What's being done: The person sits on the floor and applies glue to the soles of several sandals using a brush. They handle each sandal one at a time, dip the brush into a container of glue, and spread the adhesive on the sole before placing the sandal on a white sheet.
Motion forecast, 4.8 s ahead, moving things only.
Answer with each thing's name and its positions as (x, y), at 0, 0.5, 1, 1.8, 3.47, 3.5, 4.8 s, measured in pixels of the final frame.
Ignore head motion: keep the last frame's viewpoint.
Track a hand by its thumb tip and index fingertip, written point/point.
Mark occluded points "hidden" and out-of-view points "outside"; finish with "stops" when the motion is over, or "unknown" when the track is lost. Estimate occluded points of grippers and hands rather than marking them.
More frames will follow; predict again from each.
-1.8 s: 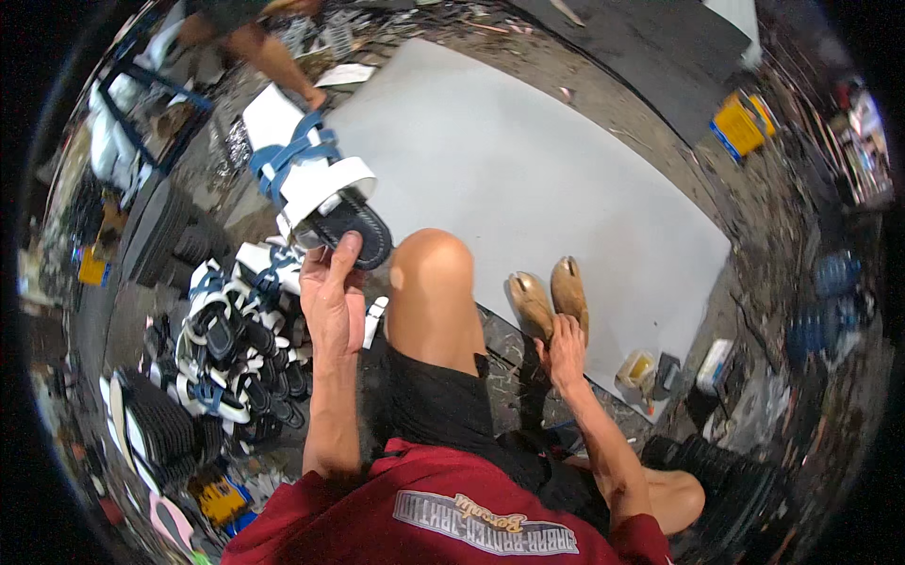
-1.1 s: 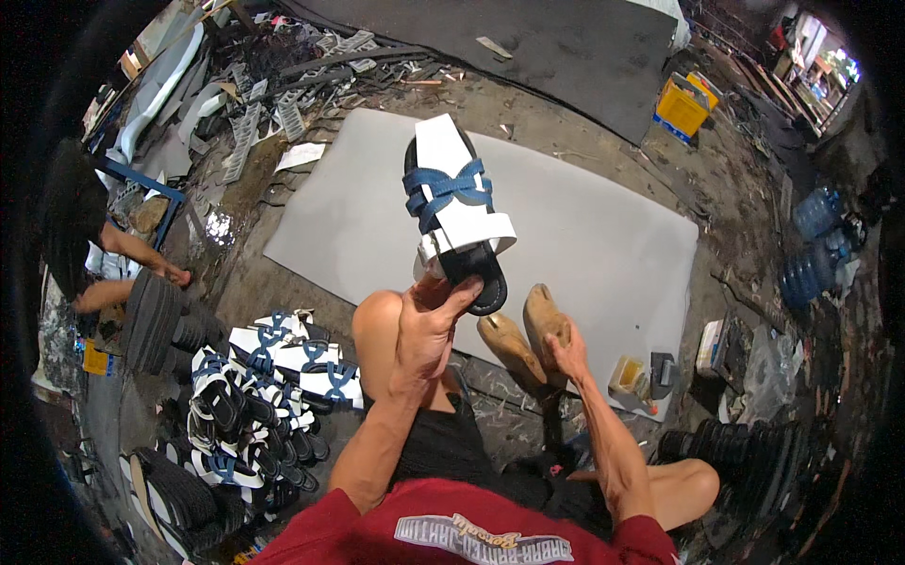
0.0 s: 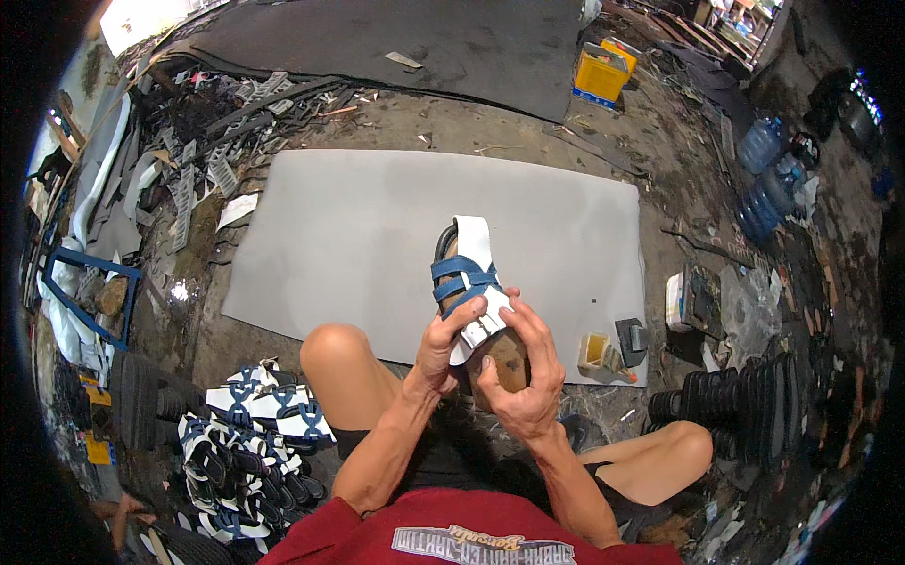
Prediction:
white and blue strapped sandal: (470, 290) (469, 310) (461, 337) (476, 365) (537, 362) (536, 361) (538, 388)
wooden shoe last: (491, 339) (488, 345) (476, 356) (477, 381) (535, 390) (535, 389) (532, 403)
orange-handled glue brush: hidden hidden (630, 352) (613, 369) (614, 349) (613, 347) (646, 334)
left hand: (483, 300)/(500, 284) (485, 301)/(486, 295) (425, 341)/(418, 271) (452, 317)/(493, 330) (521, 328)/(543, 339) (516, 325)/(540, 335) (514, 327)/(549, 350)
right hand: (490, 359)/(508, 310) (512, 337)/(526, 300) (535, 375)/(472, 383) (618, 359)/(608, 367) (611, 349)/(618, 359) (606, 349)/(615, 358) (648, 332)/(630, 328)

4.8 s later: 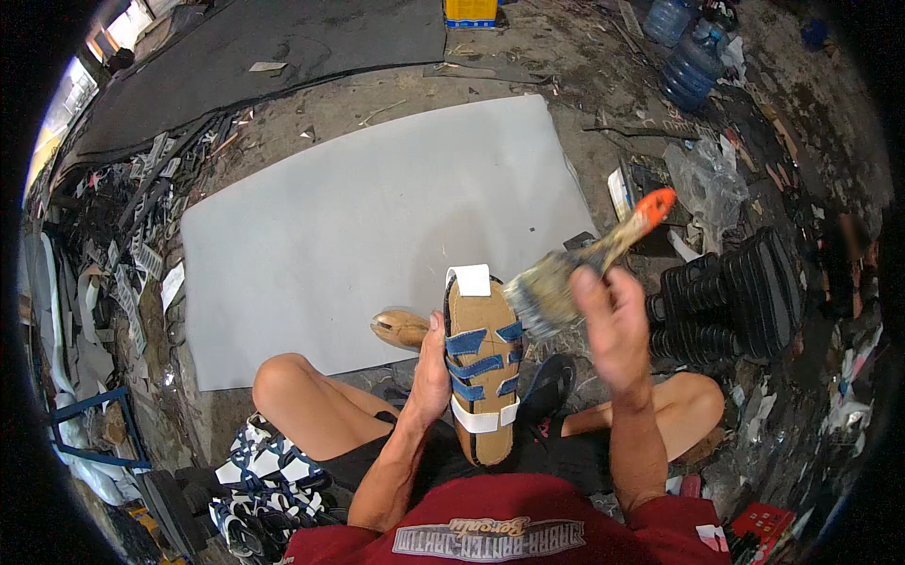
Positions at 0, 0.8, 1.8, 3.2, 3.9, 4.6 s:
white and blue strapped sandal: (481, 367) (479, 363) (459, 371) (462, 387) (439, 390) (415, 379)
wooden shoe last: (481, 384) (478, 387) (463, 389) (443, 415) (439, 404) (416, 394)
orange-handled glue brush: (587, 263) (582, 320) (570, 298) (550, 302) (576, 276) (568, 256)
left hand: (427, 314)/(481, 319) (453, 338)/(473, 316) (402, 347)/(453, 326) (436, 323)/(472, 339) (392, 329)/(451, 329) (360, 321)/(414, 315)
right hand: (578, 273)/(559, 270) (518, 330)/(530, 309) (511, 314)/(520, 297) (496, 347)/(486, 322) (523, 330)/(509, 307) (544, 288)/(538, 274)

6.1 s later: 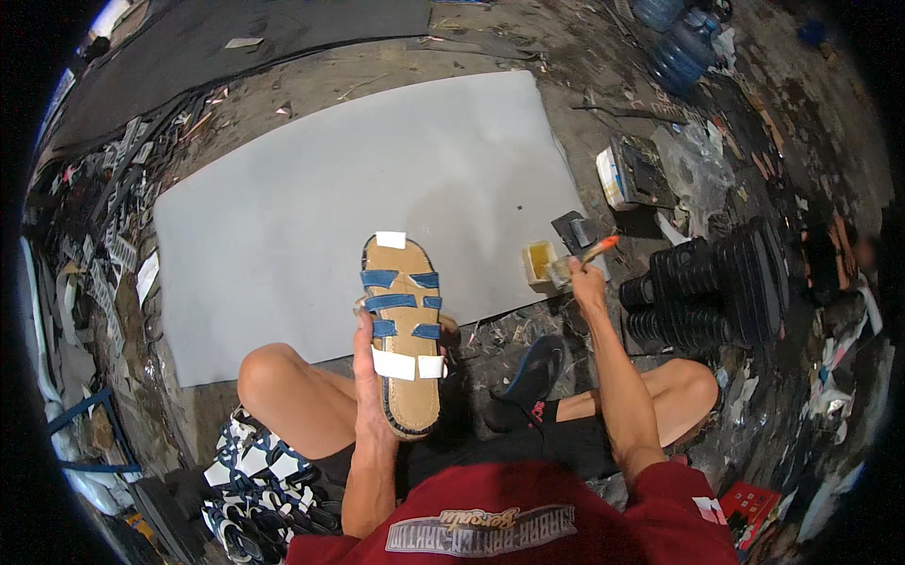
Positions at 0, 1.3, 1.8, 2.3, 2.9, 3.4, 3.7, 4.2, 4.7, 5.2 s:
white and blue strapped sandal: (402, 333) (401, 365) (401, 357) (368, 358) (356, 356) (331, 353) (343, 350) (363, 335) (353, 322) (356, 319)
wooden shoe last: (403, 352) (399, 380) (402, 372) (374, 374) (364, 375) (340, 371) (352, 370) (380, 383) (371, 361) (370, 362)
orange-handled glue brush: (581, 260) (516, 269) (496, 282) (507, 300) (498, 308) (477, 312) (480, 333) (443, 314) (459, 353) (483, 356)
left hand: (356, 311)/(411, 303) (347, 342)/(414, 335) (336, 335)/(393, 322) (313, 344)/(368, 323) (301, 347)/(358, 320) (286, 346)/(341, 316) (297, 341)/(352, 315) (315, 334)/(358, 308) (322, 327)/(354, 305) (307, 313)/(354, 292)
right hand: (567, 259)/(574, 267) (491, 302)/(484, 283) (442, 335)/(431, 316) (450, 352)/(436, 330) (438, 366)/(423, 347) (453, 353)/(447, 331) (455, 363)/(435, 344) (406, 370)/(402, 342) (396, 398)/(382, 373) (434, 391)/(427, 369)

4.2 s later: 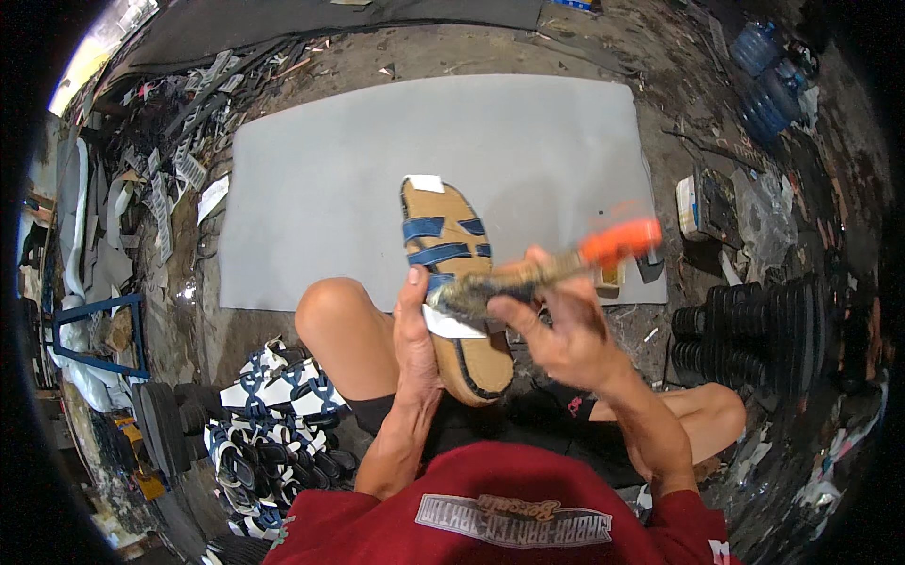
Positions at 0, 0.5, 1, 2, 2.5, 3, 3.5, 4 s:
white and blue strapped sandal: (452, 282) (444, 269) (446, 267) (456, 272) (499, 285) (497, 289) (514, 302) (509, 309)
wooden shoe last: (455, 332) (451, 310) (449, 312) (454, 297) (485, 318) (482, 322) (494, 332) (487, 335)
orange-handled glue brush: (544, 274) (556, 309) (571, 321) (629, 274) (637, 252) (619, 280) (601, 273) (605, 271)
left hand: (408, 268)/(452, 257) (415, 263)/(446, 255) (403, 247)/(449, 243) (419, 255)/(452, 249) (461, 252)/(500, 253) (463, 261)/(502, 261) (486, 273)/(506, 264) (481, 280)/(507, 272)
right hand: (496, 319)/(497, 292) (485, 340)/(477, 313) (518, 345)/(516, 322) (620, 275)/(625, 288) (626, 262)/(606, 262) (583, 302)/(587, 288) (560, 286)/(562, 268) (561, 276)/(558, 256)

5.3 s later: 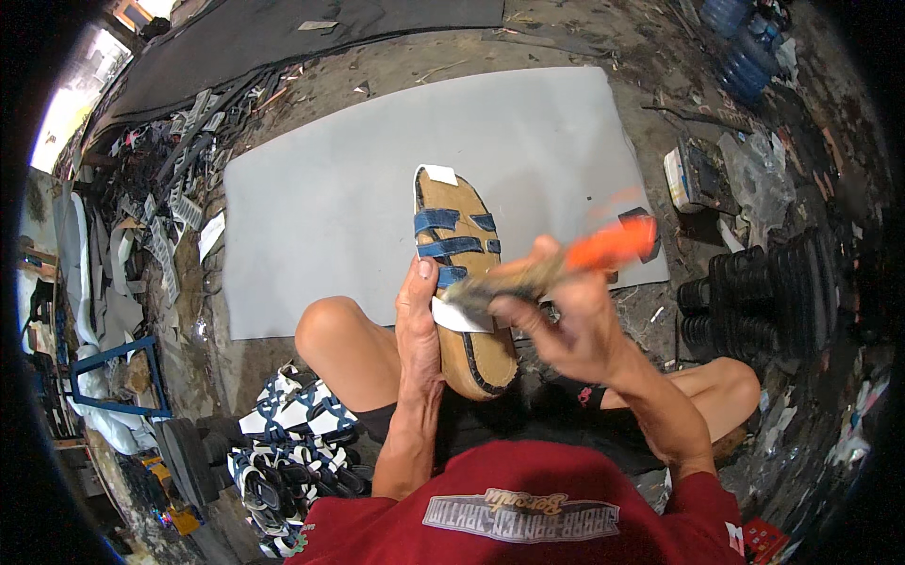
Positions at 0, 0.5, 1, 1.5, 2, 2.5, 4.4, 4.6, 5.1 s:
white and blue strapped sandal: (461, 277) (433, 264) (422, 246) (455, 244) (563, 208) (609, 171) (559, 90) (572, 95) (568, 85)
wooden shoe last: (458, 319) (440, 302) (426, 283) (452, 277) (578, 238) (619, 200) (633, 256) (636, 267) (647, 240)
orange-handled glue brush: (549, 268) (597, 279) (734, 204) (630, 263) (639, 257) stops
left hand: (421, 257)/(456, 243) (387, 246)/(431, 236) (378, 246)/(407, 232) (417, 243)/(444, 237) (553, 215)/(544, 205) (594, 171)/(595, 172) (551, 90)/(547, 89) (564, 88)/(563, 87) (548, 99)/(537, 98)
right hand: (493, 317)/(488, 286) (533, 331)/(521, 305) (732, 204)/(718, 218) (632, 260)/(622, 273) (588, 248)/(593, 235) (628, 209)/(633, 206) (673, 268)/(660, 270) (672, 280)/(661, 282) (682, 255)/(662, 250)

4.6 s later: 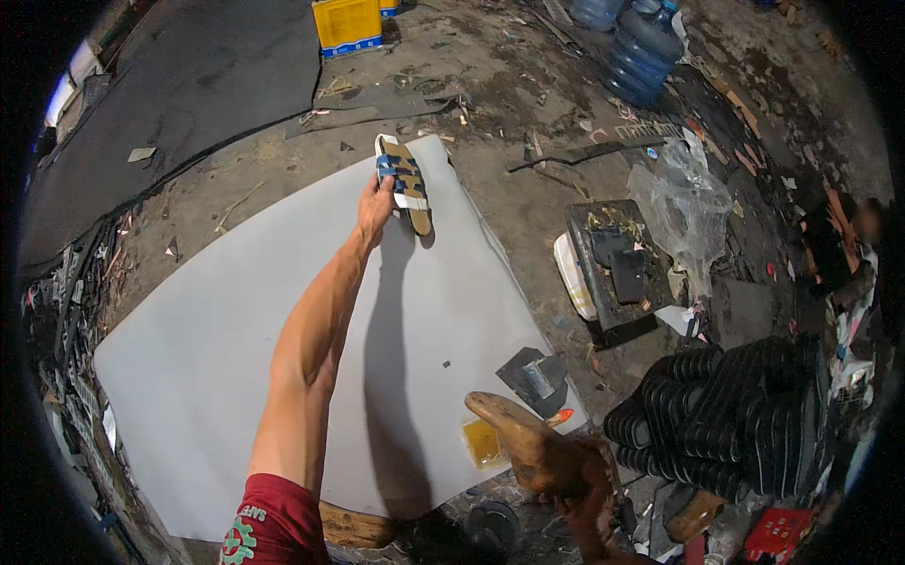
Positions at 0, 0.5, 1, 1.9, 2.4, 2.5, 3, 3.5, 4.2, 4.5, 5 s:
white and blue strapped sandal: (404, 184) (385, 182) stops
wooden shoe last: (532, 446) (540, 418) (331, 459) (368, 546) (383, 454) (347, 425) (383, 549) (398, 543) (385, 526) (379, 533) (393, 535)
left hand: (390, 178)/(393, 172) (352, 226)/(346, 218) (294, 458)/(317, 428) outside/(319, 542) unknown
right hand: (587, 460)/(574, 447) (596, 435)/(567, 417) (461, 337)/(496, 279) (392, 553)/outside (444, 510)/(373, 421) (392, 490)/(367, 394) outside/(365, 517) outside/(410, 511) (380, 540)/(373, 498) (369, 546)/(366, 506) (400, 558)/(397, 506)

